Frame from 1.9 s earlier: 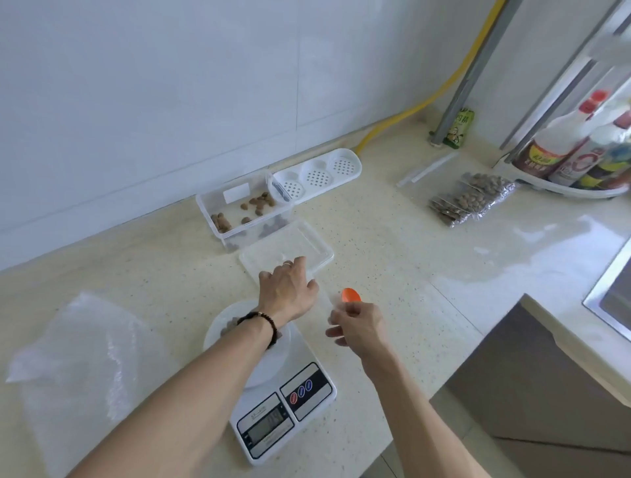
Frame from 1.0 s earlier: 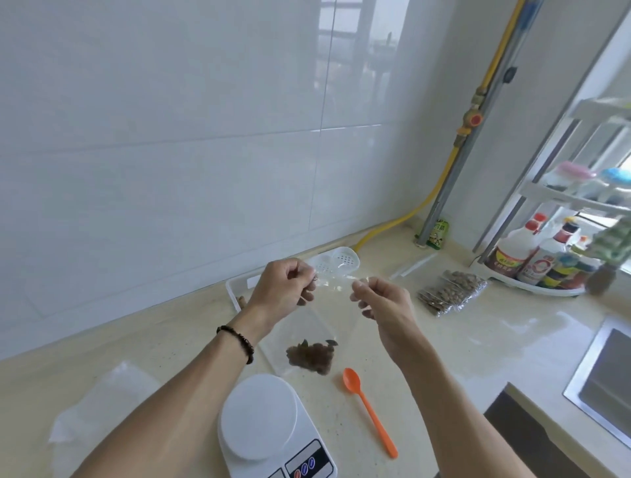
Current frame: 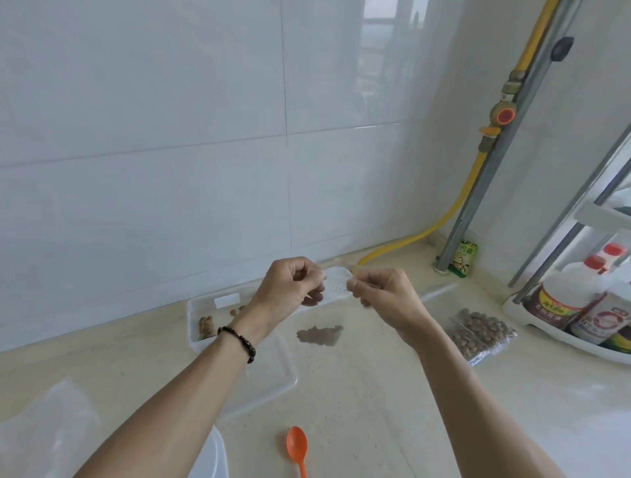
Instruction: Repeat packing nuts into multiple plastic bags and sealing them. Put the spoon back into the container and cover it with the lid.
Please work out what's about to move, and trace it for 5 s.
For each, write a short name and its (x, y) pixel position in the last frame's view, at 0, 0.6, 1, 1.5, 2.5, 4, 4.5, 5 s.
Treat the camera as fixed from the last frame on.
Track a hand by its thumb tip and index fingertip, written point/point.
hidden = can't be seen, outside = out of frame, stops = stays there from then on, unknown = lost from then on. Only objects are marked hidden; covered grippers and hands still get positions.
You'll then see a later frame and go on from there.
clear zip bag of nuts: (325, 311) (380, 299) (431, 303) (437, 327) stops
clear plastic container lid: (256, 376) (256, 376) (256, 376) (256, 376) (256, 376) (231, 313) (226, 309) (225, 308)
left hand: (322, 272)/(323, 282) (376, 268)/(374, 277) (409, 267)/(409, 274) (416, 298)/(403, 306) (256, 376)/(230, 361) (216, 321)/(201, 311) (223, 315)/(214, 300) (231, 314)/(221, 295)
right hand: (348, 283)/(356, 299) (406, 266)/(403, 281) (454, 319)/(469, 323) (466, 328)/(480, 331) (286, 362)/(291, 331) (257, 310)/(259, 306) (247, 305)/(257, 285) (251, 302)/(252, 303)

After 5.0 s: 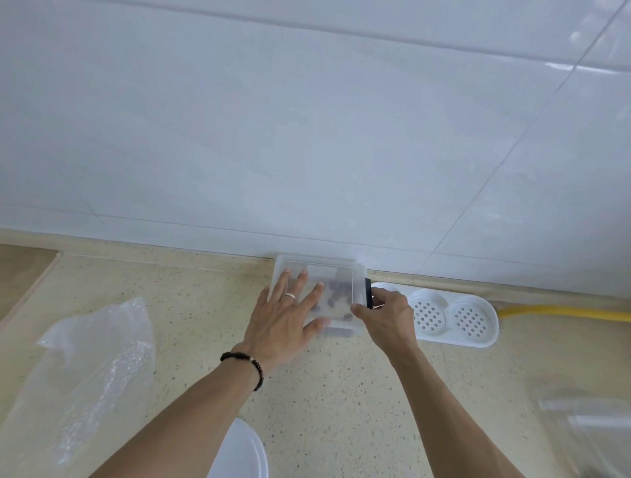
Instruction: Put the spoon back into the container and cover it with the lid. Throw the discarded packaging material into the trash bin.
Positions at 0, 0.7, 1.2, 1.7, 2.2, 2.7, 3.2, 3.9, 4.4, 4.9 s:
orange plastic spoon: outside outside outside outside (403, 390) (461, 327) (429, 320) (441, 315) stops
left hand: (328, 318)/(320, 278) (333, 328)/(315, 287) outside outside (366, 439)/(352, 455) (449, 326)/(437, 339) (423, 307)/(418, 314) (413, 328)/(402, 310) (154, 404)/(169, 353) (50, 445)/(82, 344)
right hand: (354, 306)/(355, 306) (358, 318)/(383, 300) outside outside (403, 430)/(404, 445) (482, 329)/(474, 336) (449, 314)/(443, 320) (457, 323)/(452, 321) (203, 391)/(238, 342) (99, 430)/(101, 346)

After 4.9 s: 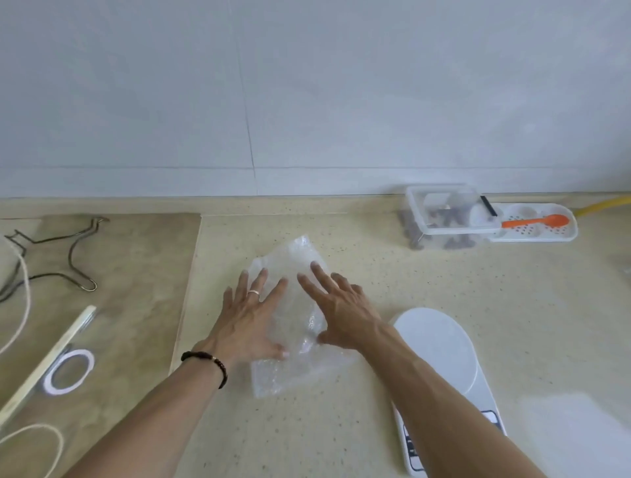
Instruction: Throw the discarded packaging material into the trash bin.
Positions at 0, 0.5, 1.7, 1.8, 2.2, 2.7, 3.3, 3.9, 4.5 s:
empty translucent plastic bag: (294, 315) (331, 331) hidden hidden hidden outside hidden hidden hidden
left hand: (290, 351)/(283, 274) (316, 304)/(310, 296) unknown
right hand: (319, 337)/(301, 273) (357, 313)/(359, 302) unknown

